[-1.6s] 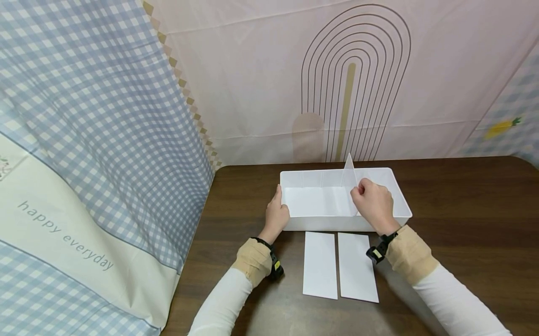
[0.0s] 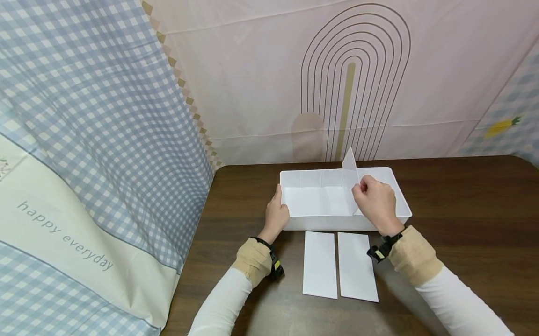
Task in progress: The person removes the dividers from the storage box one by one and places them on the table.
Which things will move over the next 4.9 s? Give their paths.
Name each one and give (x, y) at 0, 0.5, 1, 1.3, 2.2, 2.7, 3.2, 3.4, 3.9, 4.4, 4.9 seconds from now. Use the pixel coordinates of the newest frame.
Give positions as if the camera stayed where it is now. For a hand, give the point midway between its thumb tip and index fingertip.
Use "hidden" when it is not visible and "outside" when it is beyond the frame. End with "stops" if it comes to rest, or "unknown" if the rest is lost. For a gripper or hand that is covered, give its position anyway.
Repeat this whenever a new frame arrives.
white rectangular plastic divider: (350, 181) (350, 180) (350, 180) (351, 180) (351, 182) (352, 182) (353, 184) (354, 186) (356, 188) (359, 191) (362, 193)
right hand: (363, 190) (363, 190) (364, 190) (364, 191) (366, 192) (367, 194) (369, 196) (370, 197) (373, 199) (375, 203) (376, 206)

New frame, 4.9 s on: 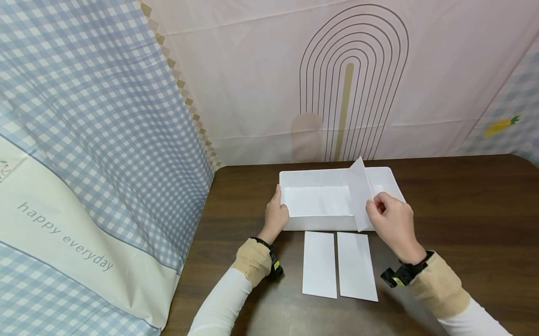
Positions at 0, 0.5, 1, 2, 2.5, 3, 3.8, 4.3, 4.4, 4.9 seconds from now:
white rectangular plastic divider: (360, 193) (361, 196) (362, 199) (363, 204) (364, 208) (364, 212) (367, 218) (369, 222) (369, 223) (371, 226)
right hand: (375, 206) (376, 208) (378, 211) (380, 218) (381, 221) (382, 226) (386, 233) (387, 237) stops

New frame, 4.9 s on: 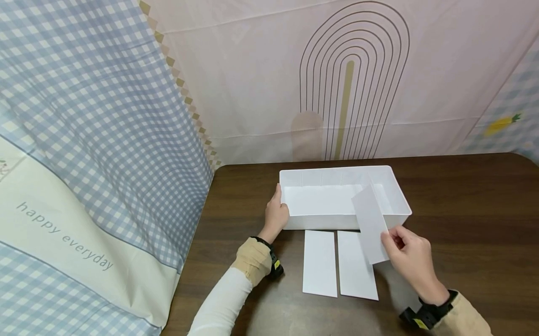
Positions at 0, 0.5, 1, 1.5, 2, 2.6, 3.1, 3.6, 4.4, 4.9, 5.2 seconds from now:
white rectangular plastic divider: (371, 225) (373, 229) (374, 232) (376, 234) (379, 237) (383, 241) (385, 244) (388, 248) (390, 253) stops
right hand: (389, 239) (390, 243) (391, 247) (393, 249) (397, 254) (401, 258) (406, 261) (408, 265) (407, 268) stops

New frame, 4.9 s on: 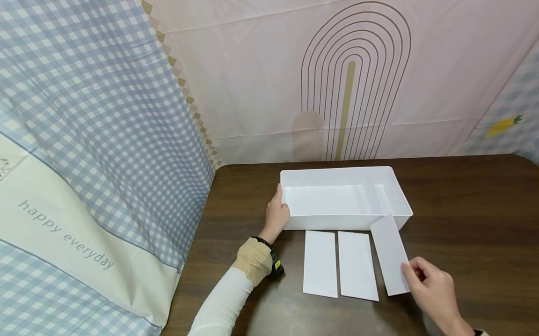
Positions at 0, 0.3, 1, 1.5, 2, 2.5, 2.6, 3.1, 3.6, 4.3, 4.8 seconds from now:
white rectangular plastic divider: (392, 256) (392, 257) (391, 260) (392, 260) (394, 261) (396, 263) (396, 263) (397, 265) stops
right hand: (408, 270) (407, 270) (408, 271) (410, 273) (415, 276) (419, 278) (420, 279) (420, 283) (419, 284) (421, 280) (417, 274)

